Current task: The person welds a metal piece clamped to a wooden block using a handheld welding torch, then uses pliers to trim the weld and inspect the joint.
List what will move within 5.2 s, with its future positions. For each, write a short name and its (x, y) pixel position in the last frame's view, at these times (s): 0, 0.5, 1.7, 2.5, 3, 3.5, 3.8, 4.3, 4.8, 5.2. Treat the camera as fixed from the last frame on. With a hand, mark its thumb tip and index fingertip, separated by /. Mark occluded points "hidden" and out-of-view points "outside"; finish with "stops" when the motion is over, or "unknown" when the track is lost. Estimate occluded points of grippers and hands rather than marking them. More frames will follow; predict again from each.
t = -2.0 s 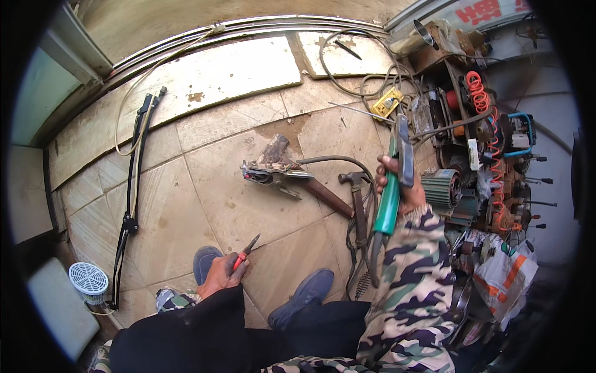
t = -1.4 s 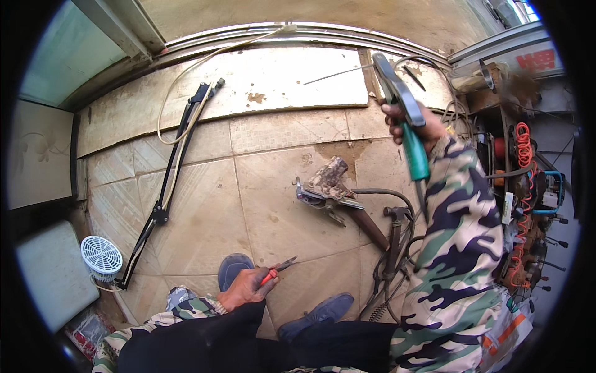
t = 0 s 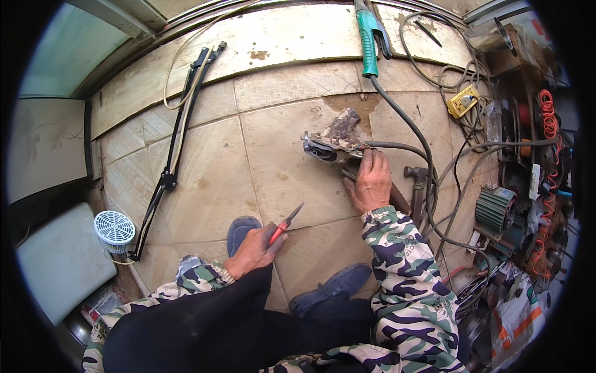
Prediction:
red-handled pliers: (284, 225) (281, 203) (287, 188) (287, 188) (287, 188) (272, 189) (250, 191) (279, 179) (275, 171) (277, 170)
metal ground clamp with small workpiece: (333, 152) (346, 156) (341, 178) (348, 180) (350, 184) (350, 180) (352, 178) (347, 177) stops
left hand: (285, 238)/(277, 238) (270, 204)/(263, 198) (298, 171)/(298, 166) (222, 253)/(224, 261) (262, 208)/(260, 193) (266, 201)/(259, 199) (235, 205)/(248, 220) (272, 195)/(267, 192) (262, 186)/(253, 186) (265, 184)/(254, 181)
right hand: (347, 179)/(367, 148) (352, 188)/(368, 163) (353, 208)/(366, 176) (360, 209)/(375, 181) (363, 211)/(376, 184) (357, 210)/(373, 186) stops

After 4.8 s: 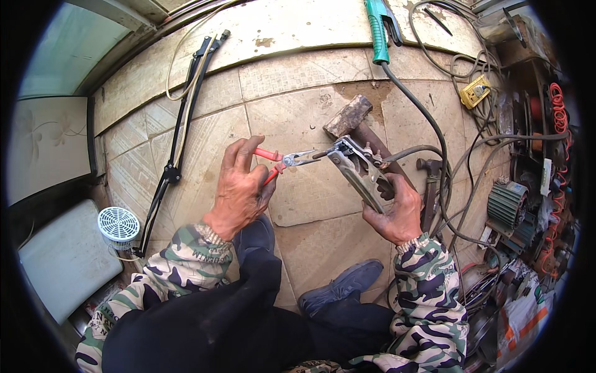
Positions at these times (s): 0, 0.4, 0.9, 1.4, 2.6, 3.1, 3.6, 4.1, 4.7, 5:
red-handled pliers: (283, 161) (286, 160) (288, 167) (289, 171) (292, 170) (295, 169) (296, 168) (295, 167) (298, 162) (293, 160)
metal ground clamp with small workpiece: (359, 170) (358, 170) (356, 177) (358, 183) (357, 185) (357, 188) (356, 188) (352, 186) (359, 174) (354, 175)
left hand: (270, 178)/(260, 179) (273, 177)/(261, 173) (268, 176)/(272, 158) (274, 169)/(275, 156) (273, 164)/(281, 152) (275, 157)/(288, 149) (275, 156)/(290, 149) (272, 162)/(289, 150) stops
right hand: (368, 204)/(384, 176) (368, 205)/(385, 175) (368, 211)/(385, 177) (375, 212)/(387, 179) (376, 213)/(387, 179) (377, 210)/(387, 179) (376, 212)/(386, 180) (372, 218)/(380, 186) (367, 212)/(377, 192) (373, 203)/(387, 173)

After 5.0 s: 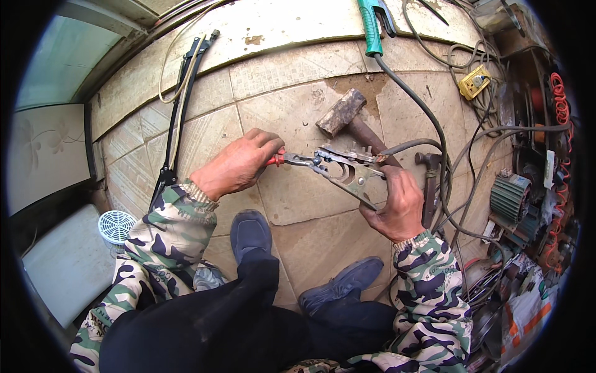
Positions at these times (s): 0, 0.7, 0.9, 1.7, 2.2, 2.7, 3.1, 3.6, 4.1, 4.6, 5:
red-handled pliers: (285, 159) (274, 168) (273, 181) (291, 213) (291, 212) (290, 212) (290, 211) (282, 196) (254, 170) stops
metal ground clamp with small workpiece: (349, 172) (349, 179) (347, 176) (360, 173) (366, 172) (365, 174) (369, 178) (377, 167) (382, 153) (383, 137) (370, 146)
left hand: (266, 162)/(281, 145) (251, 177)/(267, 156) (262, 193)/(268, 179) (294, 224)/(291, 215) (291, 223)/(289, 214) (290, 224)/(289, 213) (290, 221)/(291, 211) (278, 205)/(276, 194) (323, 209)/(324, 160) (373, 190)/(361, 132) (363, 189)/(351, 148)
right hand: (369, 200)/(383, 169) (377, 190)/(390, 168) (364, 195)/(381, 170) (341, 200)/(361, 178) (343, 199)/(360, 178) (344, 200)/(359, 178) (351, 198)/(362, 177) (353, 195)/(352, 180) (345, 172)/(350, 157) (353, 162)/(358, 147) (418, 89)/(424, 105)

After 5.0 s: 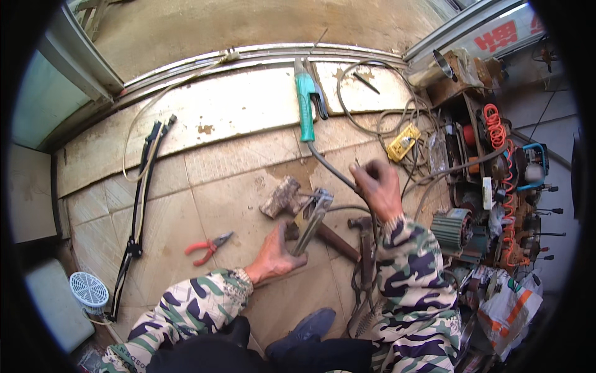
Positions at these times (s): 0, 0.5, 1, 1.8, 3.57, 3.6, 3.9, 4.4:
green welding electrode holder: (305, 98) (318, 104) (511, 137) (478, 211) (414, 262) (413, 261) (409, 261) (438, 272)
metal ground clamp with small workpiece: (310, 220) (311, 226) (324, 217) (307, 220) (305, 221) (304, 220) (304, 220) (309, 230)
left hand: (307, 256)/(294, 223) (312, 259)/(297, 231) (310, 246)/(294, 217) (303, 250)/(289, 218) (305, 246)/(284, 229) stops
right hand: (347, 171)/(354, 181) (315, 123)/(320, 126) (488, 172)/(487, 167) (446, 259)/(456, 246) (402, 285)/(403, 272) (402, 286)/(402, 271) (400, 286)/(399, 275) (400, 277)/(404, 267)

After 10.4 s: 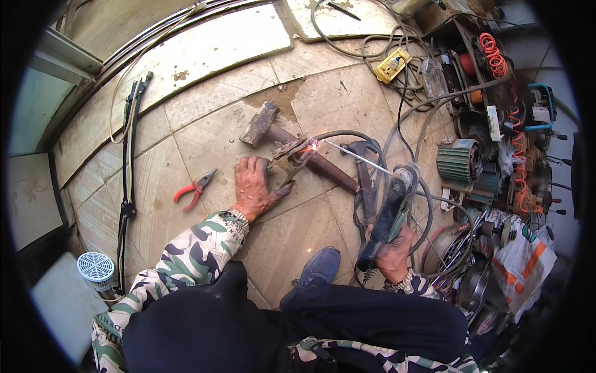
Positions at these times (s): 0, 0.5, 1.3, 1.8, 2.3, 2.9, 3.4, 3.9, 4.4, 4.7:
green welding electrode holder: (391, 214) (388, 214) (380, 216) (395, 202) (391, 203) (396, 193) (322, 42) (280, 53) stops
metal ground clamp with small workpiece: (292, 159) (290, 159) (287, 162) (290, 162) (290, 155) (290, 161) (300, 170) (299, 169) (290, 152) (282, 150)
left hand: (286, 184)/(268, 162) (284, 185)/(266, 164) (283, 186)/(265, 164) (285, 187)/(266, 165) (284, 187)/(268, 162) (284, 189)/(268, 165) (291, 196)/(273, 171) (292, 196)/(275, 170) (283, 184)/(270, 161) (287, 184)/(271, 164)
right hand: (372, 226)/(378, 224) (370, 228)/(375, 223) (373, 236)/(375, 219) (384, 225)/(384, 205) (369, 215)/(379, 212) (375, 204)/(386, 200) (310, 51)/(317, 55) (322, 73)/(328, 71) (331, 180)/(338, 174) (295, 199)/(306, 172)

